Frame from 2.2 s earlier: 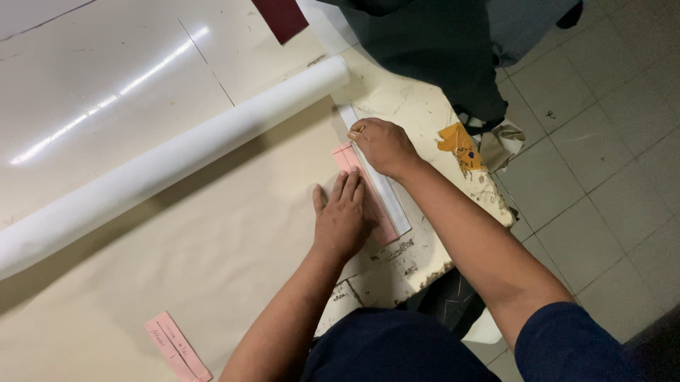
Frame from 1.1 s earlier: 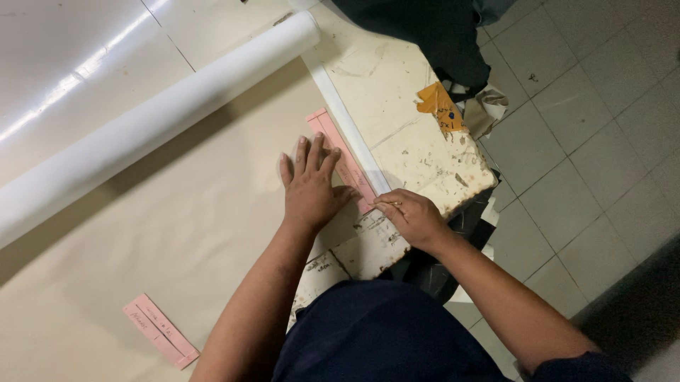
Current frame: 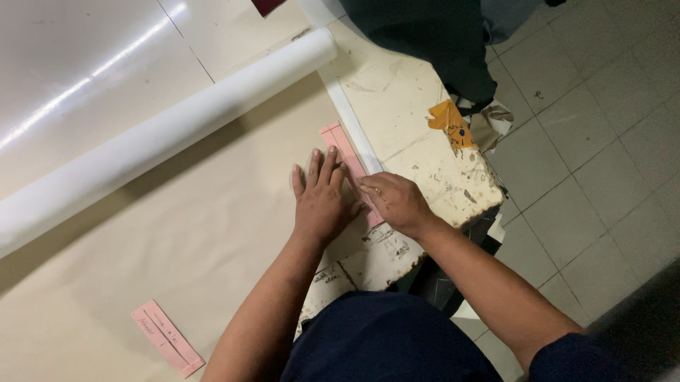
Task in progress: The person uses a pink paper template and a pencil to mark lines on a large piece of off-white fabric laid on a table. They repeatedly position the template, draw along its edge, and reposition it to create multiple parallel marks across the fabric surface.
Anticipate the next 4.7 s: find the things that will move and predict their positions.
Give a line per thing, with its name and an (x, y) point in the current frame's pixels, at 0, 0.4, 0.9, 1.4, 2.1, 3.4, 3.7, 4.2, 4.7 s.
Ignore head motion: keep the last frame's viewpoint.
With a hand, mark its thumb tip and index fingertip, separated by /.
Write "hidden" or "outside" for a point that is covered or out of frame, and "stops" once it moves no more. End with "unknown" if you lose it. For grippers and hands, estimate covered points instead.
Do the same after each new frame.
thin yellowish pencil: (372, 189) (377, 210) (390, 184) (353, 127) (378, 181) (392, 229) (395, 224) (423, 201) (373, 185)
left hand: (363, 208)/(342, 165) (363, 204)/(340, 165) (364, 208)/(343, 168) (366, 208)/(343, 165) (361, 202)/(344, 165) (360, 205)/(340, 162) (362, 210)/(341, 161) (360, 207)/(349, 167) (390, 222)/(371, 194)
right hand: (366, 189)/(361, 179) (371, 210)/(368, 201) (380, 185)/(377, 179) (346, 129)/(343, 126) (371, 182)/(367, 175) (384, 232)/(379, 224) (386, 227)/(383, 219) (410, 202)/(408, 193) (364, 191)/(362, 188)

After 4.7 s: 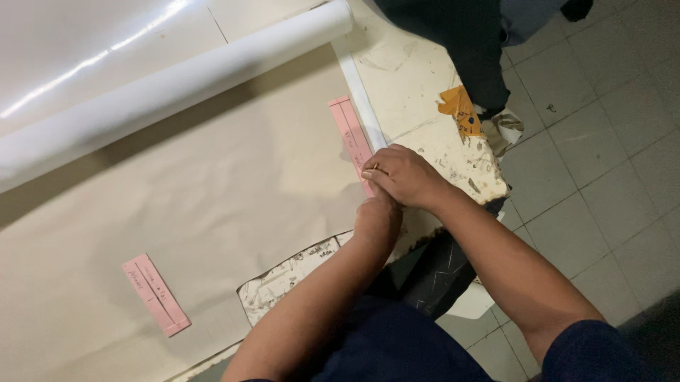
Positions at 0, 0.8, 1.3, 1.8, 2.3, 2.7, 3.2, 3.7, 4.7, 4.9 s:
long pink paper template: (355, 147) (355, 147) (361, 153) (356, 72) (337, 164) (336, 158) stops
thin yellowish pencil: (377, 170) (342, 93) (344, 93) (422, 67) (382, 195) (383, 189) (382, 191) (380, 195) (406, 192) (392, 207)
left hand: (390, 213)/(374, 184) (382, 211)/(377, 188) (370, 211)/(374, 184) (338, 195)/(329, 182) (352, 209)/(332, 165) (355, 207)/(330, 162) (355, 209)/(332, 162) (355, 212)/(337, 166) (351, 206)/(337, 167) (351, 206)/(335, 168)
right hand: (367, 175)/(366, 172) (330, 93)/(332, 94) (341, 115)/(339, 91) (381, 78)/(383, 71) (373, 201)/(369, 188) (374, 190)/(364, 180) (372, 196)/(364, 180) (369, 204)/(364, 183) (401, 186)/(388, 194) (385, 209)/(377, 208)

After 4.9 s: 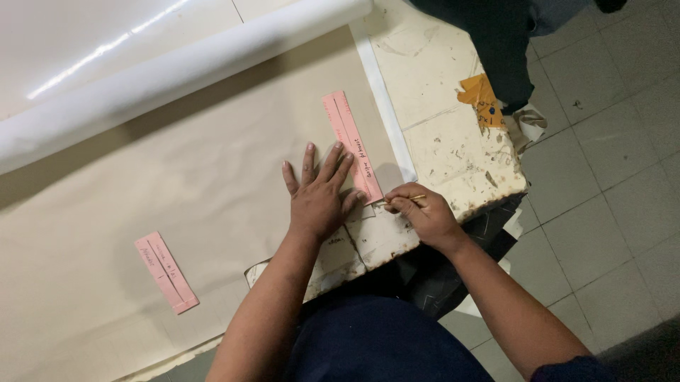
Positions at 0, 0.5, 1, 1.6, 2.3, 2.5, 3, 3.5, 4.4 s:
thin yellowish pencil: (405, 199) (394, 210) (383, 172) (365, 185) (335, 89) (334, 86) (360, 76) (351, 96) (363, 135)
left hand: (362, 196)/(348, 157) (365, 195)/(349, 155) (394, 207)/(390, 189) (399, 219)/(402, 201) (373, 188)/(372, 182) (370, 188)/(372, 175) (367, 191)/(362, 169) (371, 195)/(353, 152) (375, 200)/(353, 151)
right hand: (397, 201)/(389, 199) (383, 212)/(379, 205) (380, 178)/(376, 172) (362, 192)/(362, 189) (321, 92)/(325, 91) (320, 88)/(323, 88) (347, 80)/(348, 79) (344, 99)/(344, 97) (358, 139)/(359, 137)

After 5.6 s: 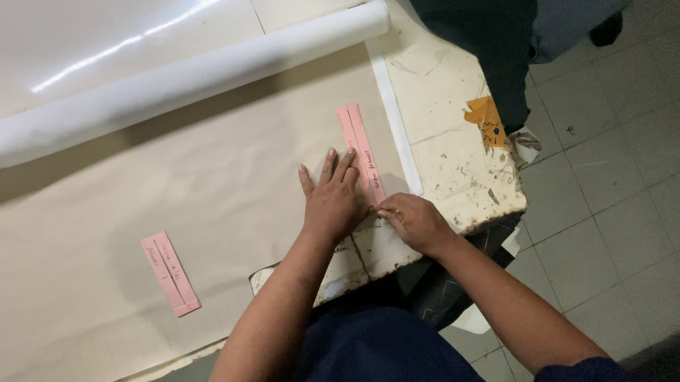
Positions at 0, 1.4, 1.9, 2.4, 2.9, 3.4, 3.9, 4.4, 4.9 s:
long pink paper template: (361, 158) (298, 178) (292, 180) (314, 199) (322, 209) (328, 216) (321, 227) (318, 223) (290, 197)
thin yellowish pencil: (388, 210) (320, 209) (306, 186) (331, 200) hidden hidden hidden hidden hidden
left hand: (373, 210)/(355, 172) (295, 188)/(292, 187) (294, 191)/(292, 193) (308, 206)/(304, 204) (304, 195)/(319, 202) (306, 197)/(320, 211) (299, 199)/(313, 219) (296, 200)/(311, 218) (273, 179)/(291, 193)
right hand: (382, 214)/(380, 210) (327, 236)/(321, 183) (313, 192)/(306, 182) (320, 200)/(322, 194) (335, 220)/(330, 216) (328, 223)/(327, 214) (332, 236)/(326, 233) (330, 232)/(325, 232) (307, 292)/(304, 290)

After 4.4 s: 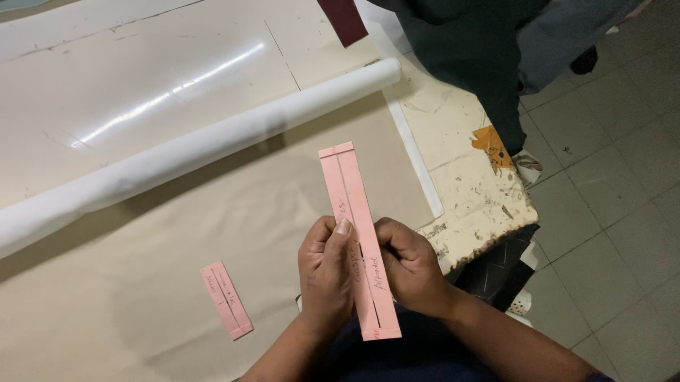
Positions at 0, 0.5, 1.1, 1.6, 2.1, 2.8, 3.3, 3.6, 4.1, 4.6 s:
long pink paper template: (359, 242) (335, 220) (358, 244) (336, 232) (352, 237) (340, 247) (347, 250) (324, 236) stops
left hand: (339, 223)/(352, 238) (318, 206)/(333, 217) (343, 241)/(353, 236) (338, 240)/(352, 218) (336, 232)/(356, 223) (321, 228)/(343, 236) (323, 231)/(345, 235) (305, 221)/(327, 228) (308, 224)/(331, 231) (312, 224)/(331, 232)
right hand: (369, 250)/(364, 251) (354, 304)/(352, 302) (396, 249)/(390, 242) (384, 245)/(377, 237) (368, 245)/(360, 243) (357, 263)/(355, 259) (359, 261)/(355, 260) (358, 308)/(347, 304) (354, 295)/(350, 292) (356, 292)/(351, 290)

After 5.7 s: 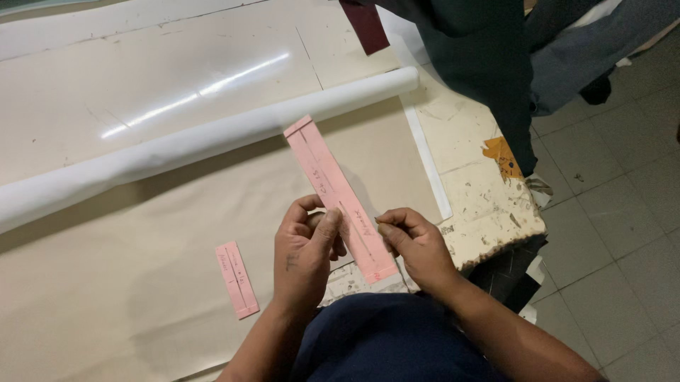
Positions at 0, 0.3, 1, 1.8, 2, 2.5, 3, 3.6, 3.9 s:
long pink paper template: (341, 202) (362, 215) (366, 228) (369, 227) (343, 215) (359, 226) (357, 238) (352, 252) (360, 260)
thin yellowish pencil: (394, 260) hidden hidden hidden hidden hidden (362, 244) (377, 202) (376, 203)
left hand: (333, 214)/(339, 206) (347, 218)/(358, 228) (346, 224)/(359, 231) (355, 230)/(366, 237) (332, 217)/(344, 225) (347, 232)/(358, 239) (329, 210)/(338, 202) (327, 199)/(341, 185) (341, 200)/(354, 182)
right hand: (382, 228)/(374, 223) (379, 238)/(373, 234) (371, 240)/(370, 234) (376, 232)/(373, 226) (368, 278)/(363, 274) (379, 254)/(372, 251) (379, 253)/(375, 247) (380, 216)/(375, 205) (367, 206)/(360, 201)

